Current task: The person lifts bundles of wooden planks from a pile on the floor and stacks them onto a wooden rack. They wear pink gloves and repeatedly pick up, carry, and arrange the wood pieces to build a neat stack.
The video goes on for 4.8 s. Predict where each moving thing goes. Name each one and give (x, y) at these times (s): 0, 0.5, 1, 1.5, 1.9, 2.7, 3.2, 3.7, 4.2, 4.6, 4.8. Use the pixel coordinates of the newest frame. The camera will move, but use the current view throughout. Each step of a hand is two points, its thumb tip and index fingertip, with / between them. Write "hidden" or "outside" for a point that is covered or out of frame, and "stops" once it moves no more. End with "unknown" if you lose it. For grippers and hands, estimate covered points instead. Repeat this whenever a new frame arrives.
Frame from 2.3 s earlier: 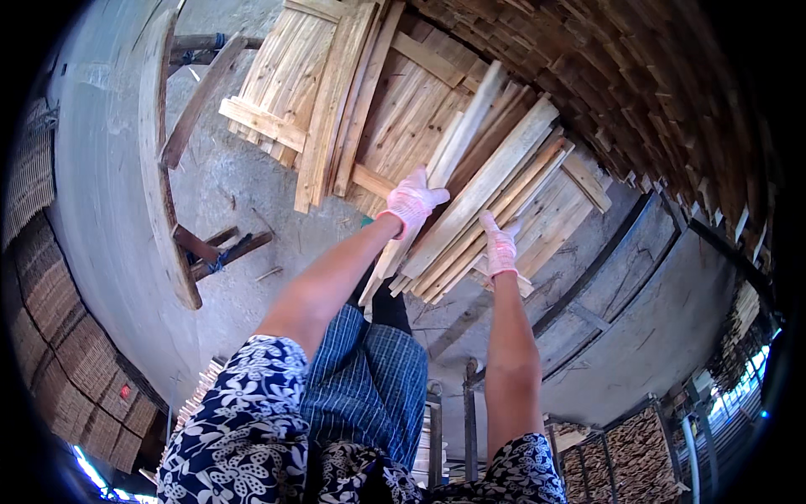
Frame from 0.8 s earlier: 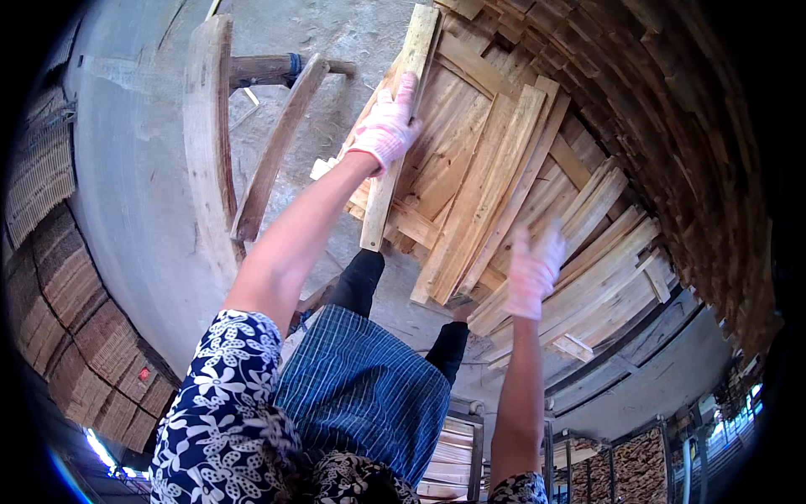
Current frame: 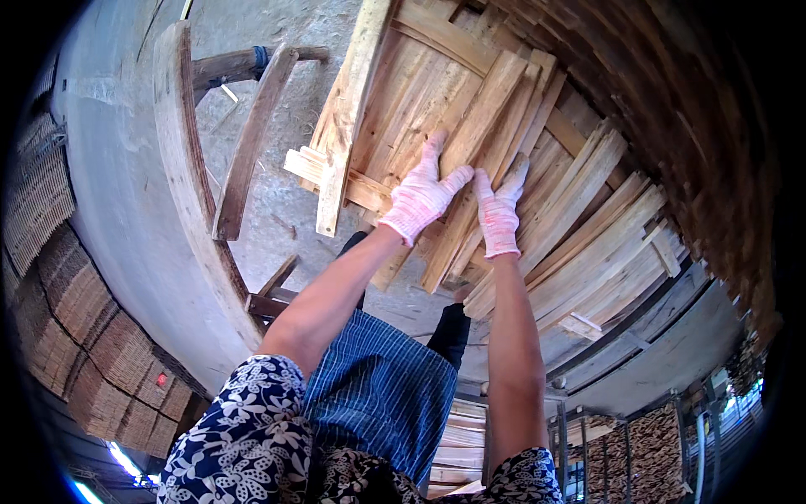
pale wooden plank: (351, 107) (351, 107) (351, 107) (339, 97) (353, 84) (356, 102) stops
tan wooden plank: (456, 154) (464, 141) (424, 128) (384, 121) (375, 100) (376, 114) stops
orange-brown wooden plank: (501, 170) (498, 162) (452, 131) (413, 125) (407, 112) (399, 126) stops
pinkish-beige wooden plank: (560, 214) (560, 214) (560, 214) (560, 214) (560, 214) (560, 214) (560, 214) (555, 202) (493, 178) (484, 161) (470, 159)
beige wooden plank: hidden hidden hidden hidden hidden (599, 248) (599, 248) (573, 245) (542, 229) (545, 219) (491, 175)
left hand: (473, 170)/(435, 134) (472, 166)/(440, 132) (467, 127)/(394, 112) (349, 97)/(329, 84) (375, 98)/(345, 75) (365, 20)/outside (353, 7)/outside (540, 212)/(532, 193) (487, 182)/(483, 158) (423, 130)/(407, 90) (353, 102)/(347, 90)
right hand: (475, 173)/(528, 161) (485, 167)/(525, 162) (443, 151)/(469, 132) (392, 131)/(433, 127) (398, 119)/(439, 123) (519, 119)/(537, 82) (542, 131)/(553, 96) (557, 235)/(600, 228) (532, 208)/(580, 196) (534, 186)/(576, 191) (477, 135)/(534, 139)

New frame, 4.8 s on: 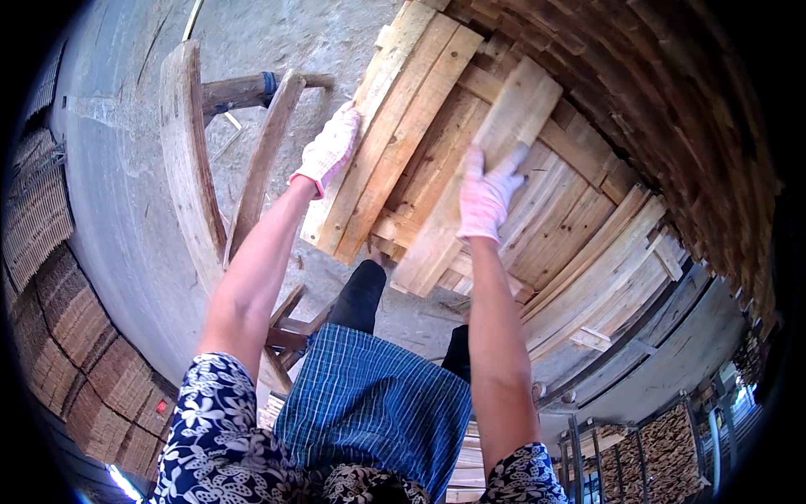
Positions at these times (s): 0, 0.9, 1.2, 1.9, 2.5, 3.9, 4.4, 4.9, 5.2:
pinkish-beige wooden plank: (469, 170) (417, 161) stops
beige wooden plank: (490, 185) (437, 172) stops
bundle of whitish and brown planks: (592, 271) (602, 271) (574, 261) (486, 204) (523, 221) (470, 188) stops
bundle of yellowish wooden planks: (607, 287) (596, 302) (587, 301) (529, 247) (548, 259) (497, 218) (505, 234) (501, 216) (501, 222)
left hand: (354, 116)/(347, 105) (590, 299)/(565, 249) (553, 277)/(524, 228) (483, 221)/(441, 178) (497, 244)/(522, 210) (353, 132)/(331, 121) (358, 141)/(341, 128) (344, 140)/(319, 123) (339, 138)/(313, 119)
right hand: (475, 147)/(530, 150) (589, 294)/(601, 299) (582, 286)/(609, 294) (533, 226)/(561, 224) (541, 259)/(572, 252) (498, 229)/(519, 209) (497, 218)/(552, 206) (513, 172)/(552, 173) (579, 269)/(620, 266)

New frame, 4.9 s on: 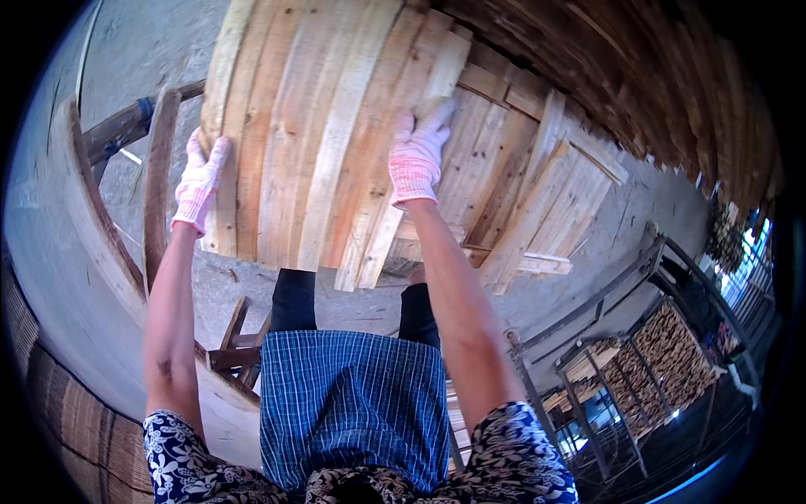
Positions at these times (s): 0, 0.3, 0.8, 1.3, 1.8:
bundle of thin wooden slats: (526, 205) (523, 221) (525, 222) (438, 180) (456, 177)
left hand: (222, 139)/(199, 131) (218, 139)/(194, 129) (208, 138)/(179, 131) (235, 133)/(206, 123) (243, 139)/(216, 133)
right hand: (404, 115)/(449, 104) (510, 198)/(556, 184) (519, 221)/(555, 217) (416, 171)/(468, 162) (480, 126)/(495, 127)

